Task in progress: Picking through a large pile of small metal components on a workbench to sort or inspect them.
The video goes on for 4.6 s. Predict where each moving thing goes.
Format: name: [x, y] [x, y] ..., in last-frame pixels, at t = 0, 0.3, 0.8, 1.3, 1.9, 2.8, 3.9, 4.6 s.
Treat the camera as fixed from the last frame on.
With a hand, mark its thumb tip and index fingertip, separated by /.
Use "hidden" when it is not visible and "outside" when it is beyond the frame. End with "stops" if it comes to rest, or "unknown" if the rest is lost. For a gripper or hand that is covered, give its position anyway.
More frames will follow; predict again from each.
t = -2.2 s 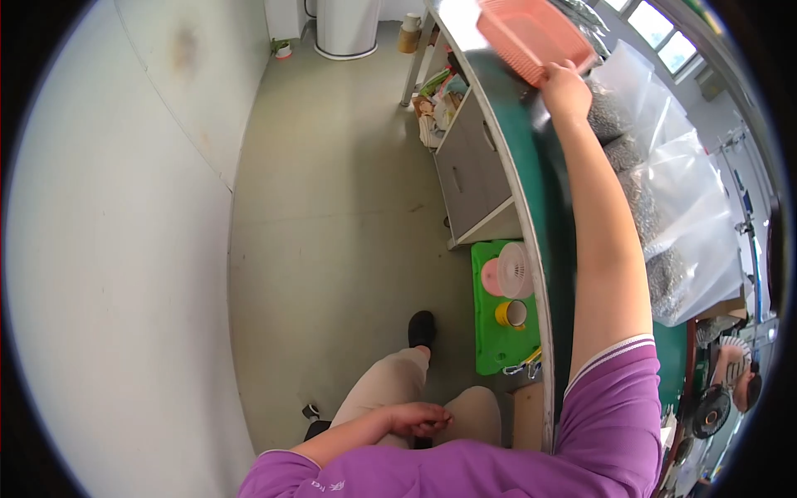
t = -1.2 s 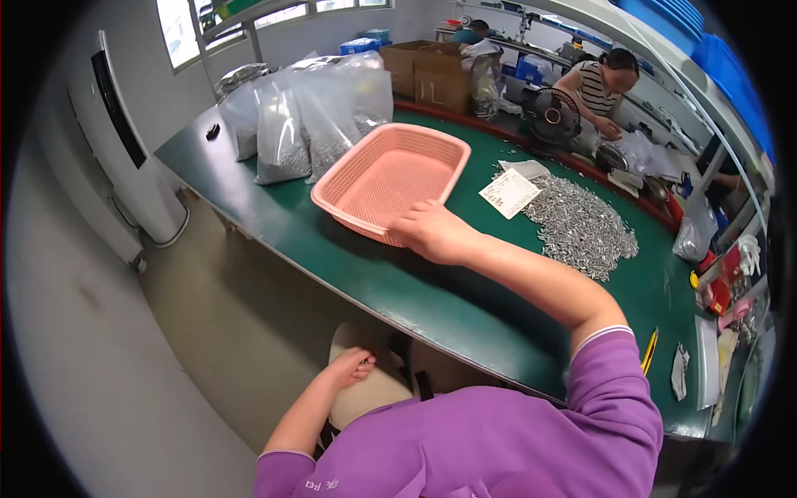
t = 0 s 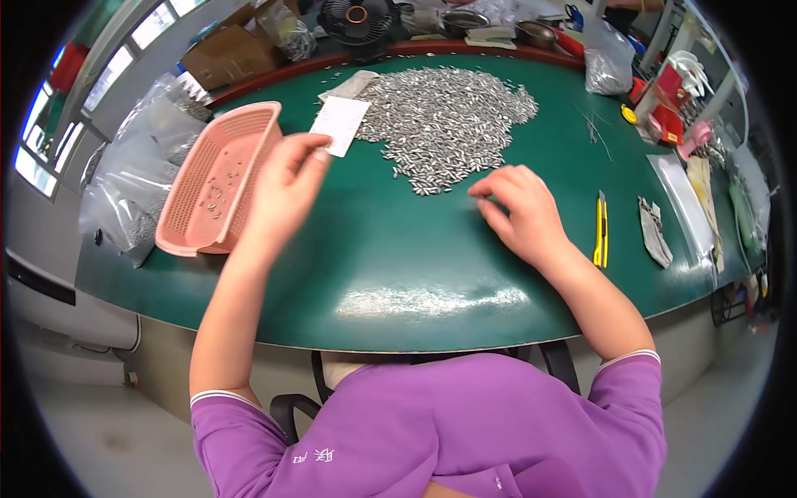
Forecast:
left hand: [324, 157]/[329, 144] [425, 193]/[431, 197] [432, 206]/[435, 209] [430, 206]/[434, 213] [424, 196]/[433, 206] [430, 199]/[440, 208] [435, 204]/[438, 208] [422, 186]/[432, 198]
right hand: [486, 206]/[482, 195] [473, 200]/[471, 190] [451, 194]/[452, 188] [453, 190]/[445, 179] [465, 190]/[462, 181] [465, 176]/[463, 167] [442, 204]/[438, 194] [462, 193]/[463, 185]

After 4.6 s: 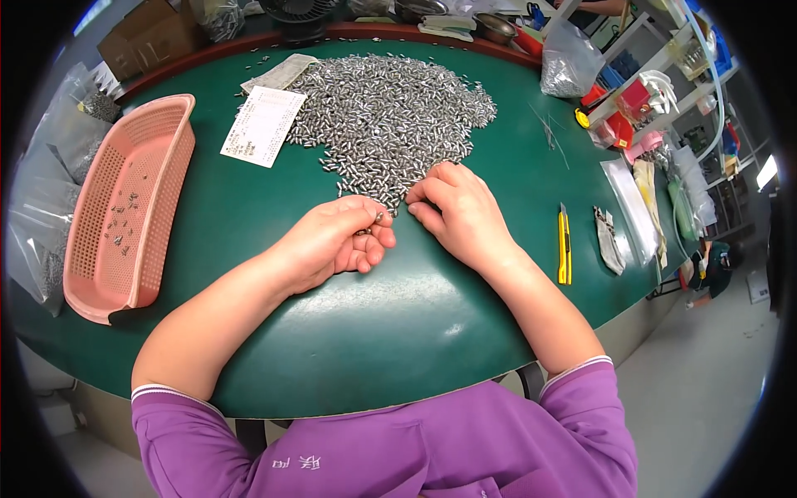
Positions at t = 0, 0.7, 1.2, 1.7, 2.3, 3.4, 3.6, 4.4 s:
few small metal parts: [379, 217] [390, 219] [382, 222] [388, 220] [386, 221] [393, 226] [389, 221] [393, 226]
left hand: [376, 207]/[388, 221] [389, 218]/[397, 227] [378, 213]/[397, 226] [386, 216]/[397, 227] [385, 220]/[396, 230] [393, 226]/[398, 227] [388, 218]/[397, 227] [393, 226]/[397, 225]
right hand: [418, 209]/[420, 202] [430, 193]/[424, 183] [432, 196]/[432, 189] [408, 222]/[408, 211] [440, 187]/[437, 178] [403, 223]/[400, 215] [430, 195]/[429, 185] [401, 228]/[398, 218]

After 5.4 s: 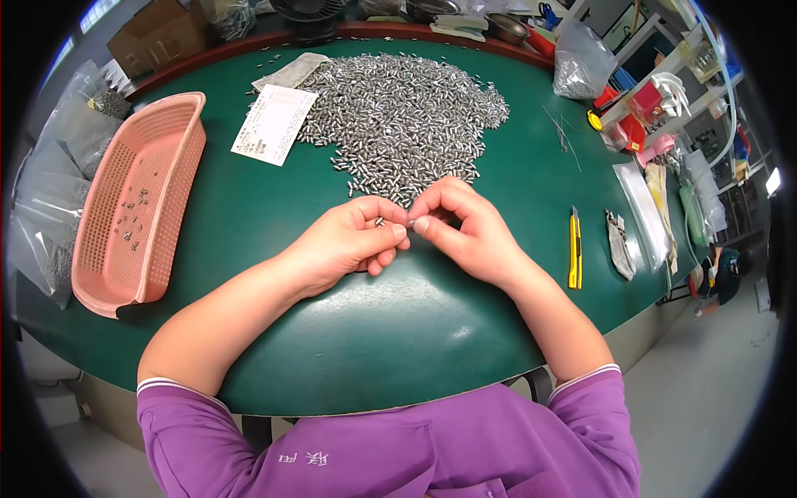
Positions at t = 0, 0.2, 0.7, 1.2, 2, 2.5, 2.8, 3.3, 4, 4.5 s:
few small metal parts: [381, 222] [379, 222] [405, 226] [377, 217] [402, 228] [391, 224] [416, 243] [453, 272] [496, 305] [496, 309]
yellow utility knife: [575, 249] [575, 249] [575, 249] [575, 249] [575, 249] [575, 249] [575, 249] [575, 249] [572, 279] [535, 343]
left hand: [401, 228]/[404, 227] [402, 225]/[405, 226] [398, 218]/[406, 226] [395, 217]/[400, 221] [403, 225]/[405, 231] [386, 220]/[394, 224] [357, 205]/[358, 215] [362, 192]/[364, 203] [493, 312]/[488, 298] [492, 313]/[490, 302]
right hand: [419, 220]/[419, 214] [410, 228]/[407, 220] [418, 226]/[412, 212] [460, 186]/[459, 178] [414, 224]/[410, 215] [411, 230]/[406, 215] [390, 228]/[393, 218] [485, 191]/[486, 178] [577, 304]/[589, 276] [532, 386]/[546, 347]

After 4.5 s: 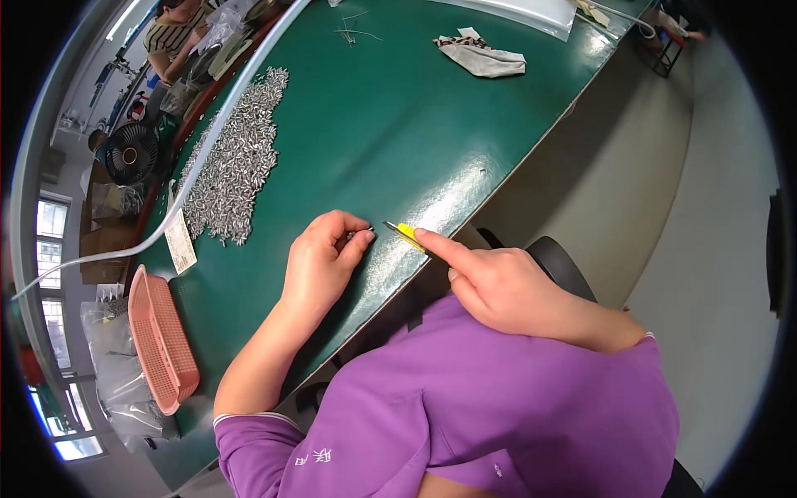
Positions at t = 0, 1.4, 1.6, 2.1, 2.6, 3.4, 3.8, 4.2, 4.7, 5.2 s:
yellow utility knife: [412, 237] [377, 112] [385, 113] stops
gray drawer: hidden hidden hidden hidden [596, 85] [621, 92] stops
yellow and pink paper pad: hidden hidden hidden hidden [589, 86] [592, 93] [619, 80] [597, 75] [639, 25] [594, 35]
left hand: [368, 236]/[359, 228] [215, 261]/[221, 258] [145, 308]/[140, 300] [150, 292]/[145, 283] [373, 280]/[362, 249] [464, 245]/[476, 200] [461, 227]/[472, 203] [462, 226]/[468, 208] [454, 230]/[460, 211] [445, 227]/[448, 210]
right hand: [461, 277]/[427, 231] [417, 150]/[395, 124] [472, 127]/[455, 101] [600, 86]/[592, 85] [627, 99]/[606, 97] [605, 111]/[597, 88] [634, 83]/[619, 67] [621, 110]/[614, 97] [640, 40]/[639, 11] [609, 64]/[609, 63]

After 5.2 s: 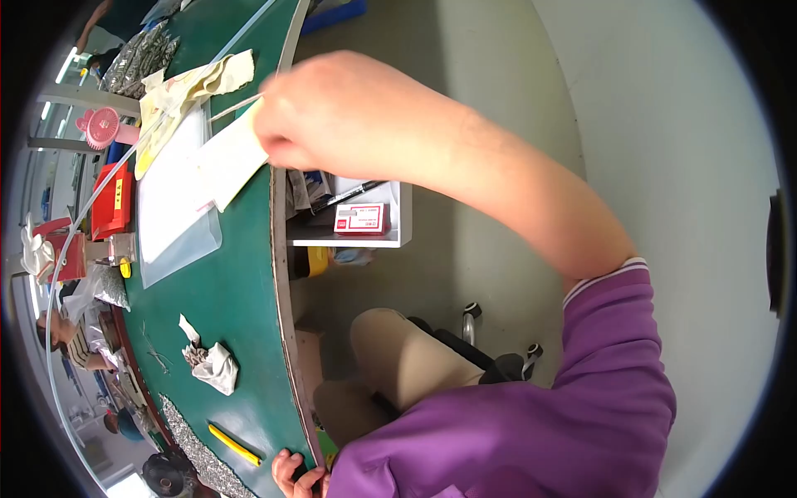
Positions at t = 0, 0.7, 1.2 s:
yellow and pink paper pad: [233, 158] [257, 144] [257, 144]
right hand: [295, 158]/[297, 148] [365, 176]/[366, 176] [381, 150]/[392, 151]

